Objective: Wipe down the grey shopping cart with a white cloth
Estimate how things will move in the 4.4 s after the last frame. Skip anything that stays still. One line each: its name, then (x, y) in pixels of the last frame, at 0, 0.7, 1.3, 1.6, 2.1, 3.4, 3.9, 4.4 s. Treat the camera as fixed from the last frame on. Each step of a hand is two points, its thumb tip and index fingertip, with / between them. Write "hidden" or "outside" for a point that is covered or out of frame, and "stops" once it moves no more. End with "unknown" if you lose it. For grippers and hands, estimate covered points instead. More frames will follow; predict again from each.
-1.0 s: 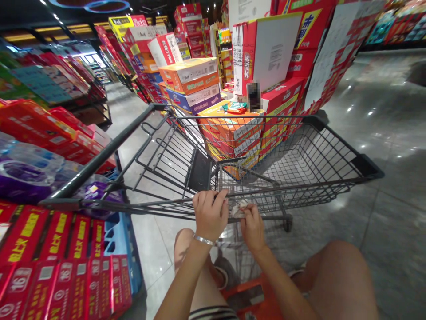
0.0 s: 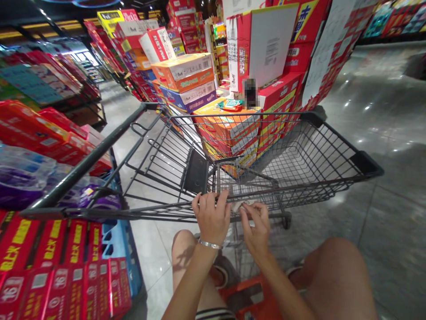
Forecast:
white cloth: (241, 207) (253, 220) (249, 206) (248, 206) (249, 209) (246, 212) (256, 207) (253, 207)
left hand: (228, 201)/(227, 192) (229, 201)/(227, 193) (229, 201)/(227, 193) (229, 201)/(226, 193) (229, 200)/(226, 193) (229, 201)/(226, 193) (237, 202)/(235, 190) (240, 199)/(241, 189)
right hand: (245, 213)/(242, 204) (253, 221)/(252, 220) (251, 208)/(254, 204) (248, 208)/(249, 204) (249, 211)/(247, 204) (247, 217)/(244, 214) (260, 212)/(259, 208) (254, 207)/(252, 202)

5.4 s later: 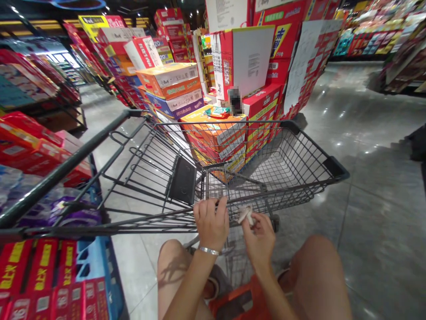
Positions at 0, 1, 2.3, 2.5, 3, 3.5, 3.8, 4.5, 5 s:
white cloth: (246, 214) (244, 213) (248, 210) (249, 211) (254, 213) (251, 208) (249, 211) (253, 214) (262, 207)
left hand: (225, 207)/(226, 197) (224, 206)/(226, 197) (238, 206)/(238, 195) (237, 206)/(238, 195) (237, 206)/(239, 195) (237, 206)/(238, 195) (238, 206)/(239, 195) (242, 207)/(240, 194) (249, 205)/(246, 194)
right hand: (247, 218)/(247, 215) (243, 215)/(241, 216) (250, 212)/(250, 208) (252, 213)/(251, 211) (254, 216)/(253, 214) (251, 211)/(251, 209) (249, 211)/(249, 209) (252, 214)/(250, 212) (261, 210)/(263, 208)

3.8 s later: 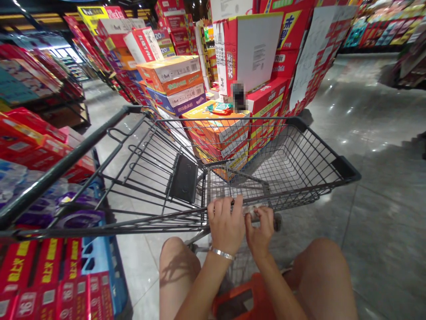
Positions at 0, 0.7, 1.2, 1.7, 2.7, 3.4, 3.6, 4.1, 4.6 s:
white cloth: (252, 213) (255, 215) (265, 209) (262, 211) (262, 210) (262, 213) (263, 211) (271, 214) (264, 210)
left hand: (241, 208)/(241, 197) (244, 209)/(242, 196) (252, 208)/(249, 196) (254, 204)/(250, 195) (251, 204)/(249, 195) (251, 204)/(249, 196) (251, 205)/(249, 195) (250, 208)/(250, 193) (251, 205)/(255, 193)
right hand: (252, 213)/(252, 211) (255, 216)/(253, 213) (265, 213)/(267, 211) (262, 211)/(262, 209) (263, 211)/(263, 209) (262, 213)/(262, 212) (262, 213)/(262, 211) (271, 218)/(271, 216) (263, 210)/(261, 206)

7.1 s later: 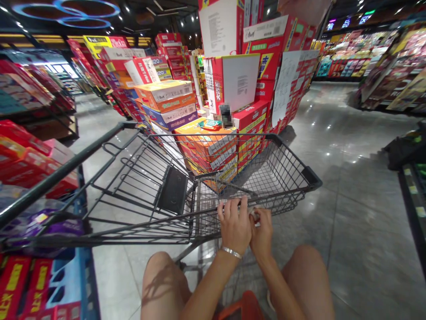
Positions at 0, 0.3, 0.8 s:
white cloth: (254, 214) (253, 215) (264, 221)
right hand: (253, 215)/(251, 212) (253, 217)/(250, 213) (264, 225)/(261, 221)

